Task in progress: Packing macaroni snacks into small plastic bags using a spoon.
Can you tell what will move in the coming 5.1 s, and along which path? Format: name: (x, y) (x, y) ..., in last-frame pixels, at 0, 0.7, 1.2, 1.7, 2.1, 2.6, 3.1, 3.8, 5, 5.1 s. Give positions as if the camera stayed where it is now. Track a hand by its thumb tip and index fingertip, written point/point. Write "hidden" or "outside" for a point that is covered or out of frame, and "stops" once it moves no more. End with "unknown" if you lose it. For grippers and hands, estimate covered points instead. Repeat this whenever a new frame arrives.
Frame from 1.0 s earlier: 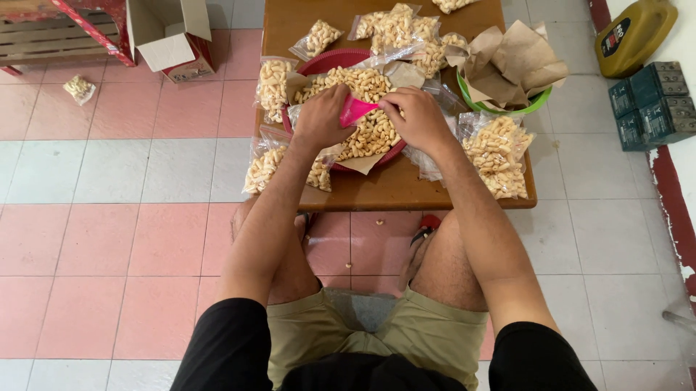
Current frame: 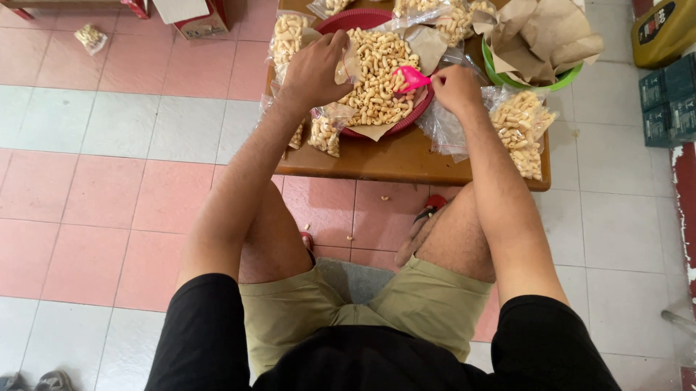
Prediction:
pink plastic spoon: (416, 79) (422, 82) (395, 49) (427, 80) (412, 72) (399, 36) (424, 77) (415, 53) (415, 86) (418, 79)
small clear plastic bag: (347, 65) (365, 62) (369, 60) (361, 49) (361, 52) (367, 55) (351, 46) (361, 55) (351, 56) (357, 55)
left hand: (351, 79)/(344, 50) (371, 76)/(360, 45) (384, 77)/(364, 43) (377, 59)/(353, 36) (375, 65)/(353, 36) (381, 69)/(360, 38) (372, 30)/(359, 18) (375, 70)/(359, 43) (374, 51)/(361, 35) (380, 60)/(366, 41)
right hand: (433, 80)/(435, 95) (439, 82)/(434, 90) (423, 58)/(422, 50) (439, 77)/(438, 83) (429, 76)/(424, 81) (424, 47)/(423, 37) (438, 75)/(440, 75) (438, 62)/(436, 57) (433, 85)/(432, 85) (439, 79)/(435, 78)

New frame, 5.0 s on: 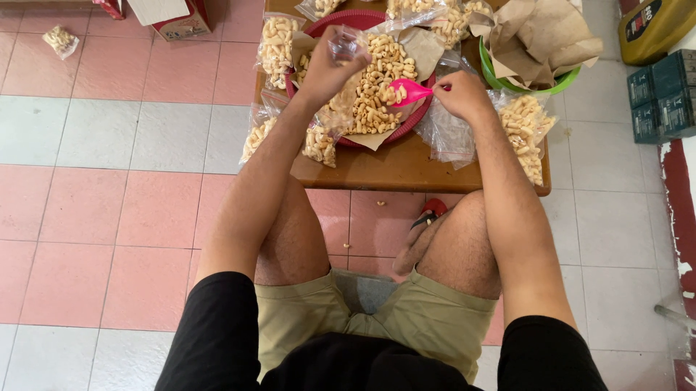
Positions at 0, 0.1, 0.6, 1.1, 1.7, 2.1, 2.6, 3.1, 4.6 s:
pink plastic spoon: (413, 91) (417, 84) (406, 35) (422, 89) (419, 54) (404, 30) (399, 28) (407, 102) (404, 116)
small clear plastic bag: (347, 63) (353, 62) (366, 69) (350, 51) (361, 59) (364, 61) (364, 59) (359, 56) (359, 64)
left hand: (372, 58)/(358, 40) (378, 67)/(362, 47) (389, 77)/(370, 54) (370, 37)/(358, 23) (385, 68)/(367, 46) (386, 70)/(368, 47) (387, 66)/(370, 43) (383, 62)/(364, 40) (379, 72)/(363, 49)
right hand: (433, 90)/(430, 90) (439, 85)/(434, 83) (434, 51)/(436, 36) (439, 86)/(439, 85) (445, 64)/(441, 60) (434, 46)/(435, 32) (431, 44)/(432, 27) (421, 97)/(421, 98) (420, 108)/(416, 109)

